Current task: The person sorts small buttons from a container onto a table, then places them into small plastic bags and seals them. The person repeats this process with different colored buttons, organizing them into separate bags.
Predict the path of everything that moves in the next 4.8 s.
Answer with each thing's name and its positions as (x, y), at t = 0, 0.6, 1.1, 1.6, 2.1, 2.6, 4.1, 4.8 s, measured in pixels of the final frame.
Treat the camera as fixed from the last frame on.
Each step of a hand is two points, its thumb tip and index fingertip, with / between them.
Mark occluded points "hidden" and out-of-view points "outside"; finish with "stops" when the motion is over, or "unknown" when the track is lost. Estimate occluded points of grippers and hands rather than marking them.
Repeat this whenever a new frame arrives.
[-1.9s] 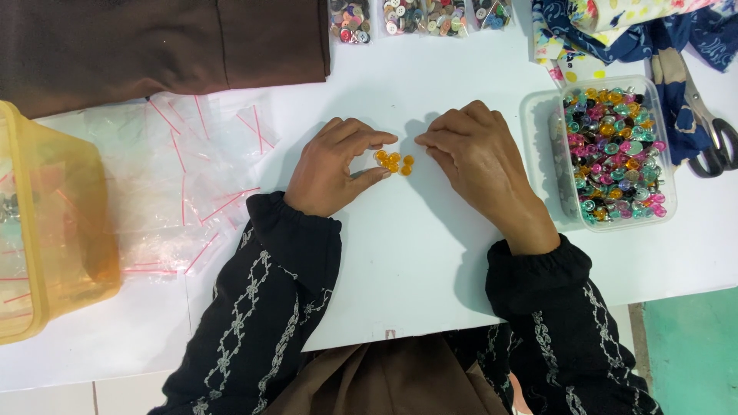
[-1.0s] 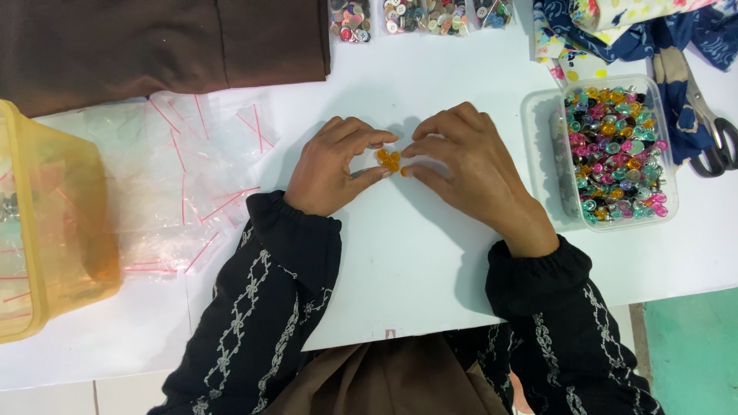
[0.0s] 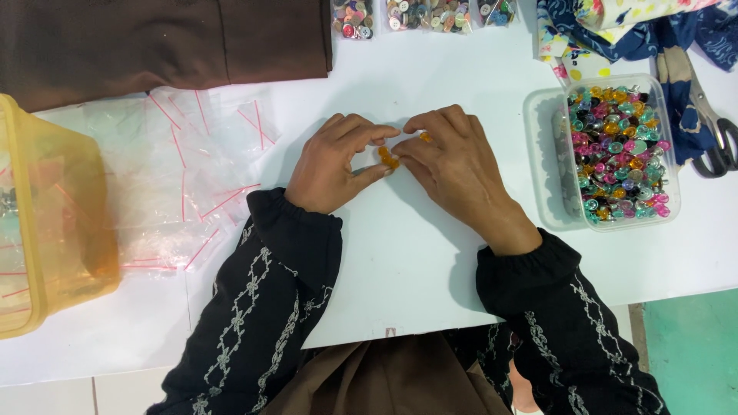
bunch of orange buttons: (390, 158) (387, 157) (408, 146) (413, 142) (420, 143) (411, 145) (417, 152) (417, 152)
left hand: (387, 166)/(396, 133) (385, 165)/(398, 135) (366, 158)/(393, 130) (373, 157)/(386, 140) (399, 155)/(401, 133) (413, 155)/(415, 124) (143, 249)/(95, 215) (182, 232)/(167, 208)
right hand: (406, 155)/(400, 151) (401, 166)/(401, 157) (397, 162)/(389, 155) (407, 157)/(401, 153) (441, 156)/(434, 126) (430, 142)/(423, 123) (156, 218)/(149, 216) (155, 144)/(147, 143)

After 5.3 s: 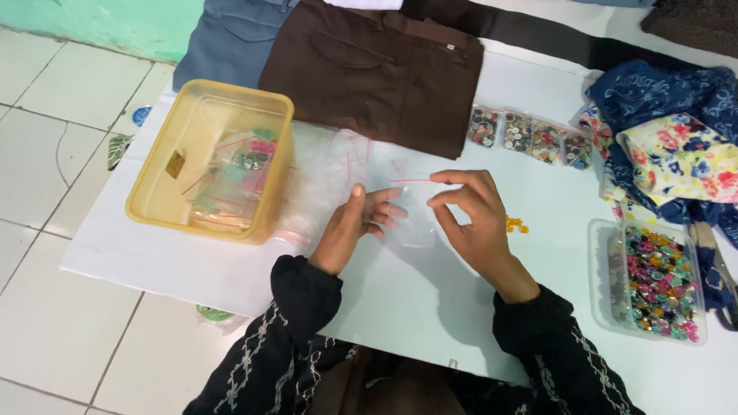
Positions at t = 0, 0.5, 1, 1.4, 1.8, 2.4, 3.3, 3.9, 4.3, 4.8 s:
small clear zip bag: (412, 211) (482, 210) (486, 206) (483, 205) (484, 208) (480, 207) (469, 194) (472, 199) (473, 202) (463, 191)
left hand: (361, 190)/(396, 196) (483, 193)/(486, 189) (479, 199)/(484, 193) (479, 201)/(480, 196) (479, 206)/(472, 202) (484, 215)/(479, 191) (463, 211)/(471, 175) (478, 204)/(484, 180) (477, 207)/(483, 183) (479, 202)/(479, 171)
right hand: (435, 200)/(431, 204) (508, 202)/(511, 193) (493, 207)/(509, 189) (489, 206)/(501, 190) (484, 208)/(487, 202) (486, 209)/(484, 210) (495, 205)/(490, 198) (472, 224)/(473, 197) (466, 227)/(470, 197) (532, 209)/(530, 186)

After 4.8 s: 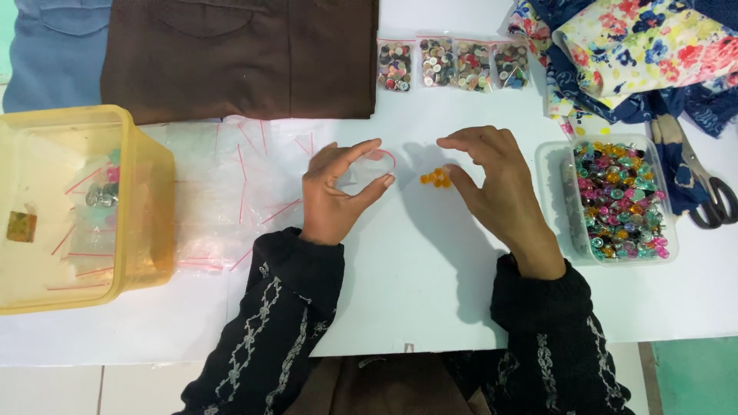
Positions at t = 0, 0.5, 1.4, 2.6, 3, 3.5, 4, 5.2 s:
bunch of orange buttons: (437, 179) (440, 180) hidden hidden (421, 178) (421, 178) (421, 178) hidden
small clear zip bag: (369, 171) (409, 169) (409, 177) (413, 180) (392, 159) (393, 162) (398, 163) (414, 179)
left hand: (392, 177)/(379, 143) (431, 178)/(419, 141) (432, 188)/(422, 151) (439, 194)/(429, 157) (409, 169)/(396, 133) (414, 172)/(397, 134) (418, 175)/(404, 136) (432, 194)/(424, 158)
right hand: (452, 171)/(442, 146) (438, 183)/(433, 171) (441, 174)/(434, 171) (437, 169)/(435, 165) (427, 182)/(414, 167) (420, 180)/(414, 177) (431, 174)/(420, 169) (438, 169)/(435, 167)

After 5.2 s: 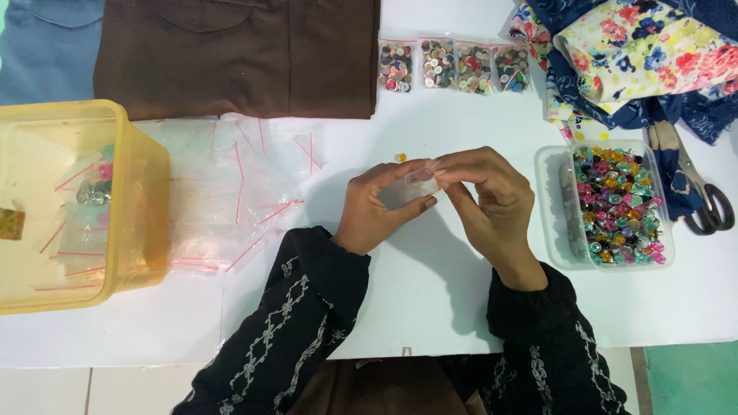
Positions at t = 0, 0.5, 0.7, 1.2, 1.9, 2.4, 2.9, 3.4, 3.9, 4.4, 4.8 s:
small clear zip bag: (415, 184) (415, 186) (412, 183) (362, 145) (374, 151) (388, 161) (407, 184) (399, 172) (387, 158) (412, 184) (411, 184)
left hand: (433, 200)/(425, 164) (433, 201)/(427, 165) (432, 199)/(426, 163) (382, 152)/(365, 119) (395, 160)/(377, 125) (408, 172)/(393, 134) (428, 196)/(423, 160) (420, 184)/(412, 148) (401, 168)/(392, 135) (433, 197)/(426, 163) (434, 197)/(427, 167)
right hand: (440, 176)/(438, 174) (432, 181)/(431, 179) (434, 180)/(432, 174) (436, 197)/(428, 169) (412, 182)/(403, 177) (425, 180)/(413, 166) (428, 179)/(424, 169) (441, 167)/(433, 154) (427, 191)/(420, 184) (436, 169)/(433, 160) (426, 179)/(420, 168)

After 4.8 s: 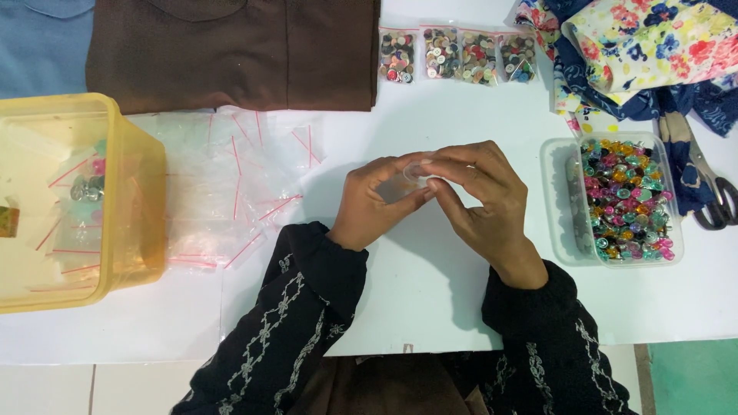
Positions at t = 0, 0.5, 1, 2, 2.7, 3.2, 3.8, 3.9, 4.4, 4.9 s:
bunch of orange buttons: hidden (404, 193) (418, 176) (420, 182) (420, 173) (416, 168) (423, 173) (423, 173) (413, 186) (410, 188)
small clear zip bag: (413, 178) (398, 169) (424, 153) (418, 157) (419, 144) (427, 138) (431, 142) (432, 140) (419, 158) (414, 172)
left hand: (437, 190)/(430, 160) (394, 157)/(413, 136) (425, 186)/(422, 147) (428, 181)/(428, 170) (414, 167)/(411, 149) (424, 174)/(415, 146) (417, 168)/(413, 146) (417, 168)/(412, 146) (413, 165)/(409, 147) (419, 166)/(418, 155)
right hand: (429, 173)/(423, 161) (413, 179)/(405, 169) (431, 164)/(430, 168) (431, 162)/(432, 162) (427, 167)/(432, 155) (433, 160)/(434, 159) (430, 160)/(429, 164) (428, 162)/(427, 166) (420, 171)/(423, 175) (428, 163)/(425, 159)

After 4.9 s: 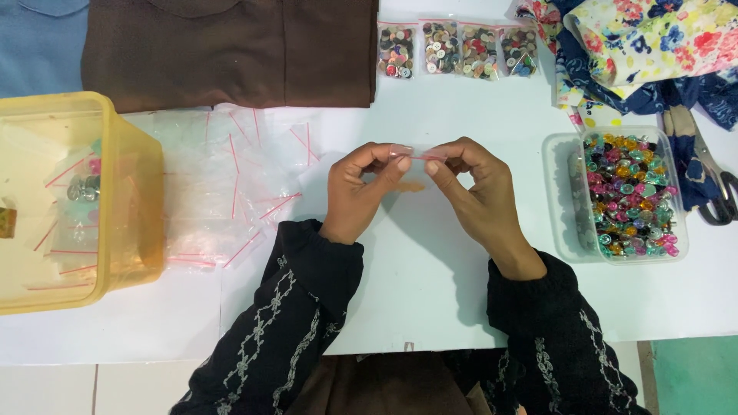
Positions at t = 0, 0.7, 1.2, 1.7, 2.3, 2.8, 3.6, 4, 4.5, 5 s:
bunch of orange buttons: (408, 187) (412, 189) (412, 191) (411, 187) (412, 187) (427, 185) (433, 187) (414, 166) stops
small clear zip bag: (413, 169) (415, 172) (417, 172) (416, 169) (415, 172) (422, 159) (437, 163) (415, 136) (428, 188) (421, 177)
left hand: (417, 164)/(417, 152) (421, 167)/(419, 161) (417, 166)/(416, 162) (408, 158)/(408, 156) (410, 161)/(408, 160) (440, 188)/(428, 140) (436, 193)/(432, 168) (416, 169)/(408, 141) (386, 146)/(412, 131) (409, 161)/(410, 132)
right hand: (427, 161)/(424, 157) (429, 160)/(427, 162) (429, 162)/(428, 166) (430, 159)/(429, 159) (427, 163)/(431, 164) (438, 156)/(424, 153) (464, 138)/(459, 144) (415, 173)/(419, 154) (437, 162)/(431, 159) (433, 161)/(433, 146)

